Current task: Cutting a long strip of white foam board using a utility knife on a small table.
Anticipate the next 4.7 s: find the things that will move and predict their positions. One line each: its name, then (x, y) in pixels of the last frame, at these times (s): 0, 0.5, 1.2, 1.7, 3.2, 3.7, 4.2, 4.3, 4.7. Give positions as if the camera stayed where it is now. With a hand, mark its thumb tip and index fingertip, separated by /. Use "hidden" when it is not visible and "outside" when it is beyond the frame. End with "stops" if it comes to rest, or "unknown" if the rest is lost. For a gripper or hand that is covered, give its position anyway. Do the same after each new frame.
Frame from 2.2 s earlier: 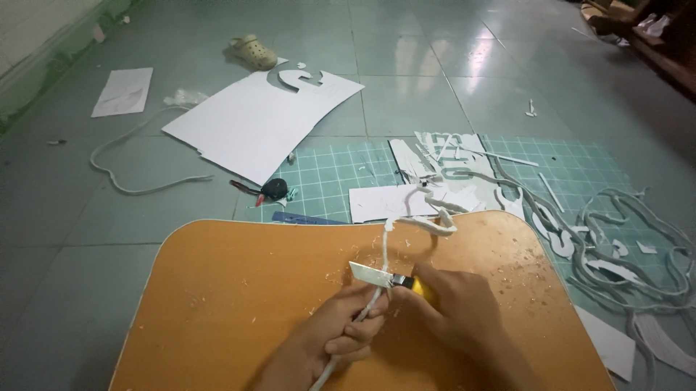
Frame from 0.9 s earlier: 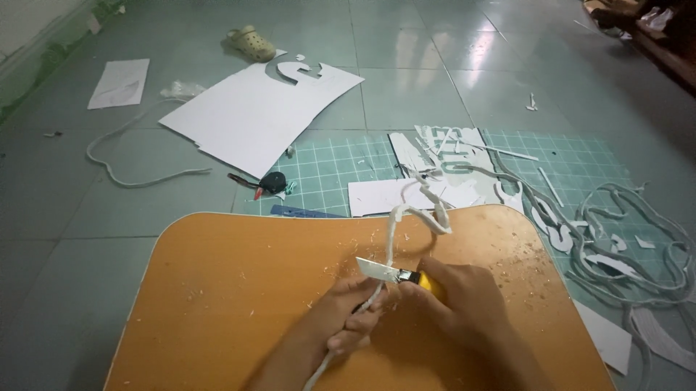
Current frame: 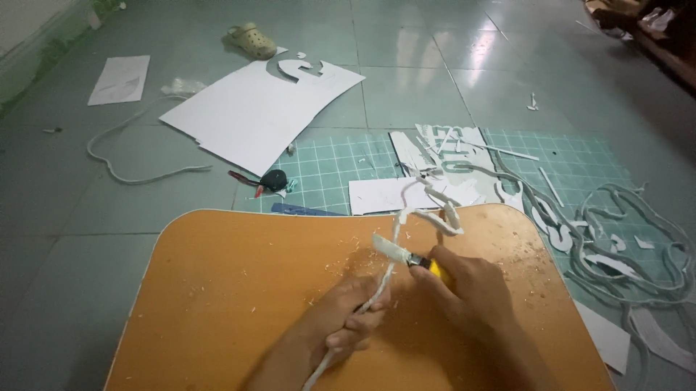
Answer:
yellow utility knife: (416, 260) (411, 273) (406, 271) (410, 278) (399, 282) (403, 283) (406, 270) (404, 274) (404, 285)
long white foam strip: (395, 236) (396, 241) (392, 242) (393, 243) (385, 249) stops
right hand: (418, 270)/(425, 272) (414, 283)/(425, 279) (405, 284)/(430, 285) (413, 289)/(424, 288) (393, 295)/(422, 300) (396, 297)/(428, 299) (408, 283)/(431, 287) (406, 285)/(429, 289) (399, 298)/(430, 301)

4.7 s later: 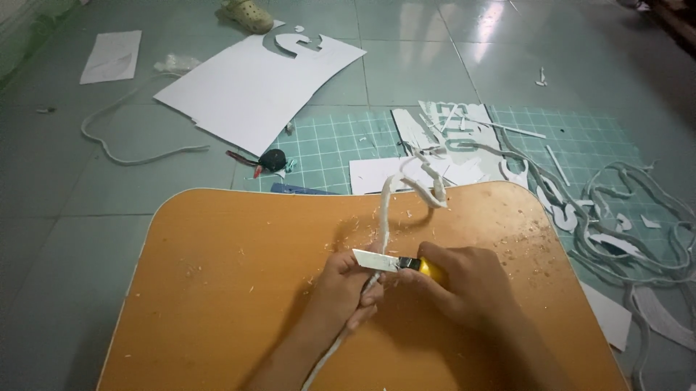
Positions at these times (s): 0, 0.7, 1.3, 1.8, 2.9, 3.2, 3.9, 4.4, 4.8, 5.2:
yellow utility knife: (405, 263) (404, 253) (414, 257) (410, 248) (407, 254) (410, 240) (408, 252) (409, 260) (410, 245) (408, 260)
left hand: (379, 262)/(379, 282) (376, 251)/(377, 279) (383, 253)/(386, 275) (387, 250)/(390, 277) (384, 260)/(383, 281) (384, 254)/(383, 283) (384, 258)/(385, 277) (382, 266)/(382, 283) (378, 251)/(381, 275) (378, 262)/(382, 281)
right hand: (400, 276)/(432, 279) (400, 264)/(438, 273) (413, 269)/(441, 273) (411, 260)/(442, 268) (402, 267)/(439, 272) (413, 249)/(433, 260) (405, 261)/(437, 272) (408, 270)/(442, 280) (411, 261)/(432, 271) (404, 273)/(442, 278)

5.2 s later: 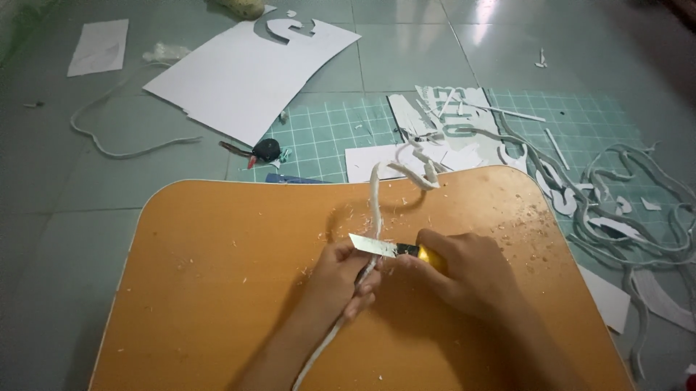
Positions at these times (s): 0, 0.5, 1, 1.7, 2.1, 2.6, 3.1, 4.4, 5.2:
left hand: (372, 251)/(376, 271) (375, 243)/(375, 266) (379, 249)/(379, 268) (378, 249)/(377, 259) (376, 239)/(394, 259) (375, 250)/(379, 276) (380, 256)/(373, 278) (378, 245)/(373, 277) (372, 242)/(367, 274)
right hand: (399, 262)/(437, 266) (405, 249)/(432, 259) (401, 269)/(434, 274) (396, 263)/(432, 264) (403, 251)/(428, 255) (395, 262)/(431, 267) (398, 265)/(432, 267) (400, 259)/(431, 265) (399, 256)/(427, 262)

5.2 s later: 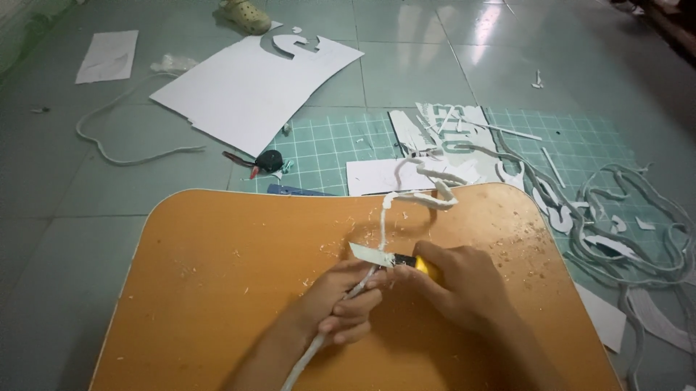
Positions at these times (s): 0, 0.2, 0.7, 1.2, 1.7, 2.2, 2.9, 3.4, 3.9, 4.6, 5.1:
yellow utility knife: (400, 260) (398, 257) (397, 241) (399, 259) (406, 250) (405, 256) (399, 259) (403, 258) (404, 247) (402, 258) (401, 255)
left hand: (374, 255)/(369, 287) (374, 256)/(369, 284) (373, 255)/(371, 285) (377, 261)/(378, 283) (382, 254)/(386, 275) (375, 251)/(378, 280) stops
right hand: (400, 270)/(427, 277) (399, 269)/(425, 274) (397, 250)/(406, 245) (394, 274)/(423, 281) (404, 260)/(439, 269) (405, 270)/(425, 274) (396, 272)/(428, 277) (402, 269)/(424, 274) (405, 259)/(429, 268) (401, 269)/(428, 277) (401, 265)/(428, 274)

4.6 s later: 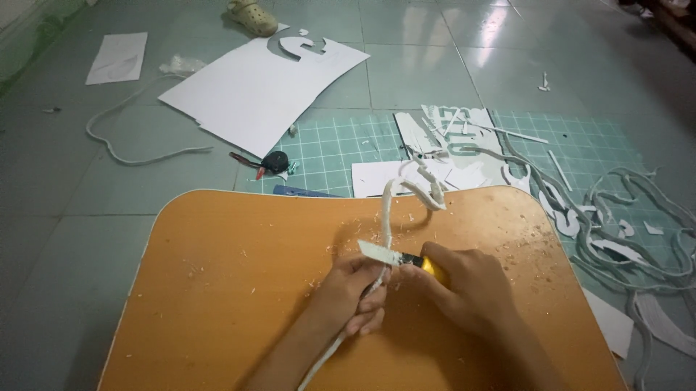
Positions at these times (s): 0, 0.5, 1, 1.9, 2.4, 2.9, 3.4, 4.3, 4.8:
yellow utility knife: (408, 258) (407, 256) (412, 243) (410, 260) stops
right hand: (407, 270)/(434, 278) (407, 266)/(433, 275) (414, 253)/(431, 255) (410, 271)/(441, 276) (407, 267)/(438, 276) (411, 261)/(428, 269) (406, 271)/(439, 277) (410, 262)/(429, 267) (406, 266)/(435, 273)

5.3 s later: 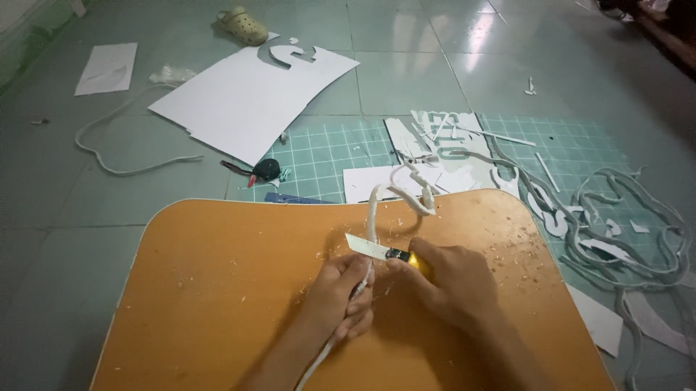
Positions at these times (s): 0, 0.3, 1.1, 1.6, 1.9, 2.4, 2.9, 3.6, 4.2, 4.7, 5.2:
right hand: (395, 265)/(416, 264) (395, 263)/(416, 264) (401, 273)/(428, 276) (397, 266)/(419, 272) (407, 252)/(404, 244) (404, 267)/(429, 276) (403, 267)/(432, 276) (405, 269)/(430, 277) (403, 265)/(429, 272) (405, 260)/(424, 268) (406, 266)/(431, 273)

